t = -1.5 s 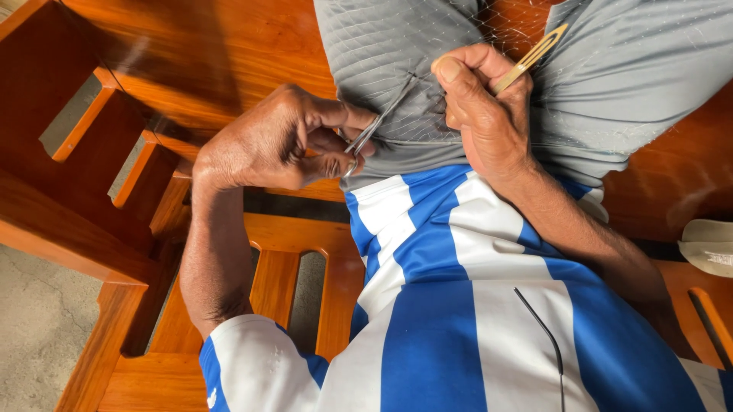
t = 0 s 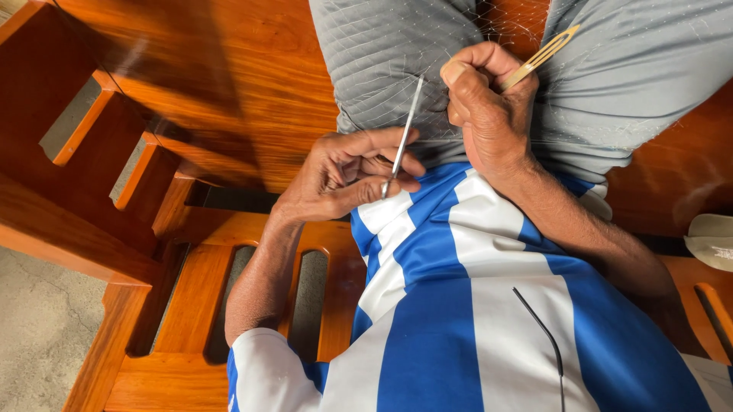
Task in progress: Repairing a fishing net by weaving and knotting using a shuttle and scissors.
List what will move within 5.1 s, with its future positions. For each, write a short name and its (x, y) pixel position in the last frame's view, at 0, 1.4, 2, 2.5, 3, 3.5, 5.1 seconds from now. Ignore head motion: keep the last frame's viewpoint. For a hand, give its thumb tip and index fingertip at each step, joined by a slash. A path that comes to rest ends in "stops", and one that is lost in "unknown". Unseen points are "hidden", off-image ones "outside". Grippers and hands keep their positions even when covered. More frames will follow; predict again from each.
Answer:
small metal scissors: (403, 140) (396, 116) (399, 109) (398, 109) (394, 143) (330, 61) hidden
wooden netting shuttle: (534, 62) (531, 57) (530, 55) (530, 55) (515, 57) (498, 75) (498, 54)
clear nylon fishing net: (504, 31) (501, 25) (500, 26) (499, 27) (497, 30) (487, 40) (478, 32)
left hand: (394, 190)/(413, 136) (381, 158)/(401, 114) (375, 152)/(399, 108) (366, 145)/(398, 111) (373, 191)/(397, 148) (372, 81)/(293, 39) unknown
right hand: (454, 70)/(454, 77) (451, 72)/(453, 80) (451, 75)/(451, 80) (454, 78)/(453, 84) (429, 89)/(423, 74) (417, 80)/(416, 82) (431, 73)/(435, 82)

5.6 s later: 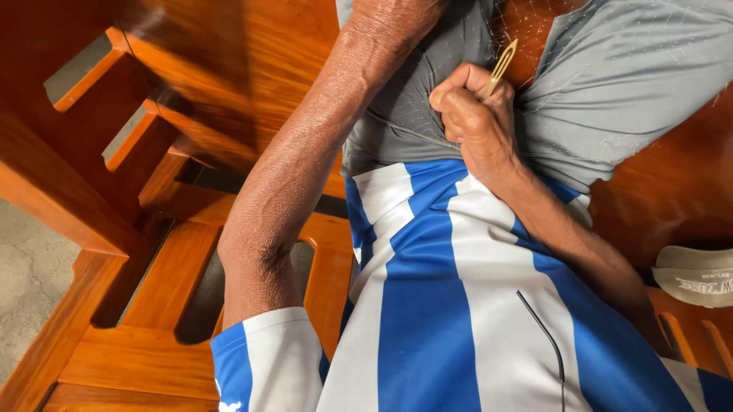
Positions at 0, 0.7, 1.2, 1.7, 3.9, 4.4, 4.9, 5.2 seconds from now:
small metal scissors: hidden (340, 21) (367, 9) hidden hidden hidden hidden (252, 41)
wooden netting shuttle: (497, 73) (510, 55) (521, 46) (488, 78) (480, 84) (460, 105) (492, 89) (522, 82)
clear nylon fishing net: (511, 30) (494, 33) (498, 32) (482, 52) (506, 66) (507, 80) (486, 68) (497, 56)
right hand: (445, 103)/(442, 107) (439, 58)/(432, 70) (458, 66)/(453, 78) (414, 86)/(412, 91) (417, 90)/(418, 104) (405, 98)/(408, 106) (418, 95)/(415, 98) (453, 73)/(454, 85)

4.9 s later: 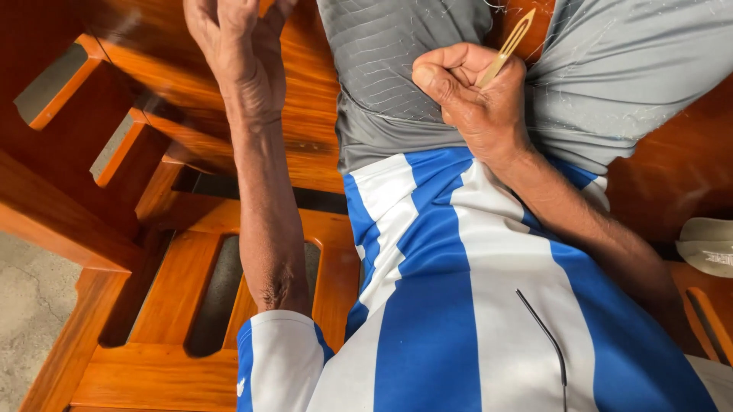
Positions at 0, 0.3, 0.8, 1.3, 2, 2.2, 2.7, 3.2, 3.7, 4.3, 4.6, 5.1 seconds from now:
small metal scissors: hidden (233, 20) (271, 35) (269, 30) (326, 78) (325, 76) (402, 145) (411, 125) (406, 118) (407, 114) (408, 111) (391, 125)
wooden netting shuttle: (505, 53) (540, 41) (525, 45) (537, 30) (521, 38) (525, 34) (519, 47) (520, 52) (518, 52) (518, 50) (517, 49) (516, 44)
clear nylon fishing net: (497, 29) (510, 13) (513, 15) (515, 11) (502, 13) (502, 13) (418, 66) (410, 65) (404, 65) (405, 63) (405, 63) (415, 67)
right hand: (421, 66)/(418, 71) (460, 37)/(461, 53) (439, 60)/(440, 45) (469, 40)/(472, 56) (445, 57)/(442, 64) (459, 50)/(459, 58) (439, 54)/(438, 67) (437, 64)/(440, 75) (436, 66)/(437, 75) (434, 64)/(437, 73) (433, 65)/(437, 73) (432, 60)/(439, 49)

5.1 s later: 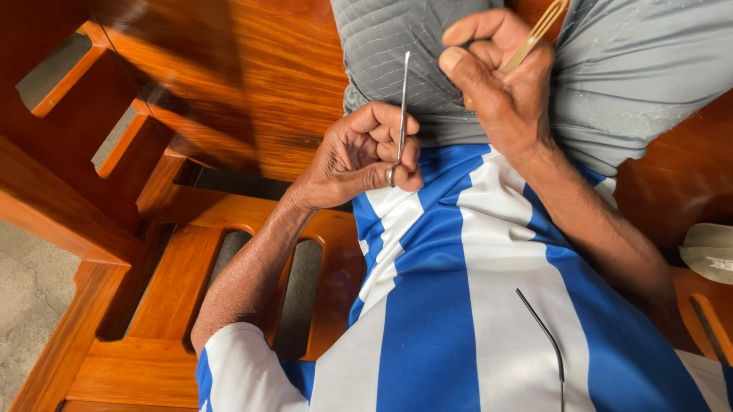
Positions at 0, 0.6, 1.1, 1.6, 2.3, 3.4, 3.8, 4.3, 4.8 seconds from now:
small metal scissors: (403, 120) (409, 117) (410, 111) (408, 116) (398, 106) (402, 98) (400, 96) (404, 98) (433, 110)
wooden netting shuttle: (530, 41) (506, 66) (502, 73) (514, 56) (543, 3) (532, 10) (535, 14) (556, 16) (555, 13)
clear nylon fishing net: (427, 63) (507, 25) (507, 25) (508, 6) outside outside outside outside outside
left hand: (402, 177)/(415, 133) (395, 177)/(422, 137) (402, 165)/(424, 127) (399, 172)/(423, 133) (393, 165)/(411, 120) (411, 155)/(415, 106) (407, 155)/(414, 104) (410, 157)/(417, 106) (442, 169)/(445, 117)
right hand: (445, 57)/(451, 45) (420, 73)/(427, 85) (418, 74)/(423, 85) (430, 65)/(441, 73) (459, 10)/(456, 24) (440, 24)/(441, 29) (446, 32)/(445, 40) (464, 28)/(462, 16) (474, 19)/(469, 38)

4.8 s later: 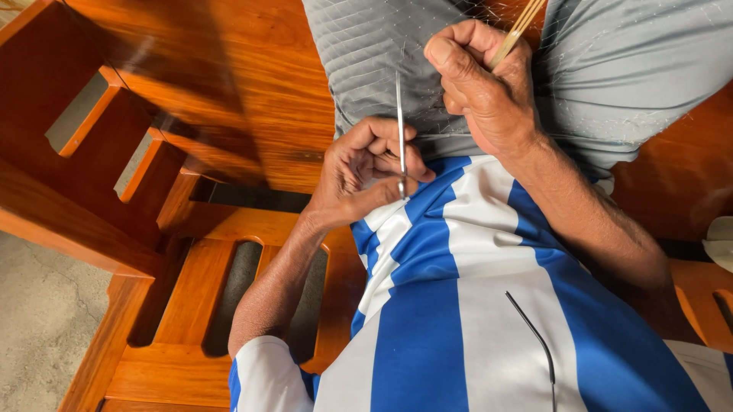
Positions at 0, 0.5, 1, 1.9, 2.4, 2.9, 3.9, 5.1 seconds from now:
small metal scissors: (401, 135) (413, 145) (415, 148) (407, 149) (408, 146) (407, 152) (374, 101) (406, 133)
wooden netting shuttle: (514, 34) (514, 49) (511, 52) (515, 42) (516, 38) (486, 46) (503, 48) (502, 46)
clear nylon fishing net: (490, 14) (486, 27) (428, 91) (479, 16) (498, 15) (421, 92) stops
left hand: (413, 190)/(413, 141) (420, 197)/(422, 147) (420, 197)/(424, 148) (407, 199)/(417, 150) (409, 197)/(418, 150) (406, 204)/(418, 154) (356, 148)/(374, 105) (404, 181)/(412, 133)
right hand: (436, 46)/(436, 61) (433, 58)/(431, 61) (432, 59)/(435, 65) (432, 55)/(437, 64) (451, 59)/(435, 43) (410, 46)/(406, 57) (424, 54)/(418, 57) (433, 39)/(428, 53)

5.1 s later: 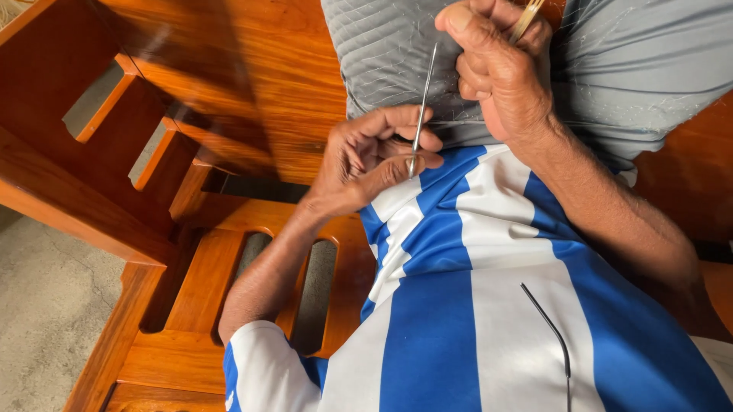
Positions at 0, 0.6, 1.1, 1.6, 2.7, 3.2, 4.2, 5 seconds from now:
small metal scissors: (421, 112) (432, 105) (431, 96) (429, 97) (421, 83) (422, 78) (409, 124) (457, 125)
wooden netting shuttle: (525, 21) (522, 19) (522, 21) (521, 22) (547, 25) (548, 23) (635, 27) (718, 118)
clear nylon fishing net: (442, 74) (450, 75) (455, 75) (454, 75) (448, 77) (450, 80) (486, 63) (486, 63)
left hand: (419, 162)/(428, 113) (443, 156)/(435, 104) (433, 148)/(430, 93) (427, 144)/(432, 95) (398, 128)/(418, 102) (405, 110)/(389, 112) (399, 188)/(423, 132) (472, 172)/(468, 120)
right hand: (452, 14)/(446, 30) (444, 26)/(449, 45) (447, 34)/(453, 45) (446, 32)/(454, 43) (464, 32)/(463, 38) (461, 37)/(469, 39) (559, 32)/(522, 33) (699, 148)/(650, 128)

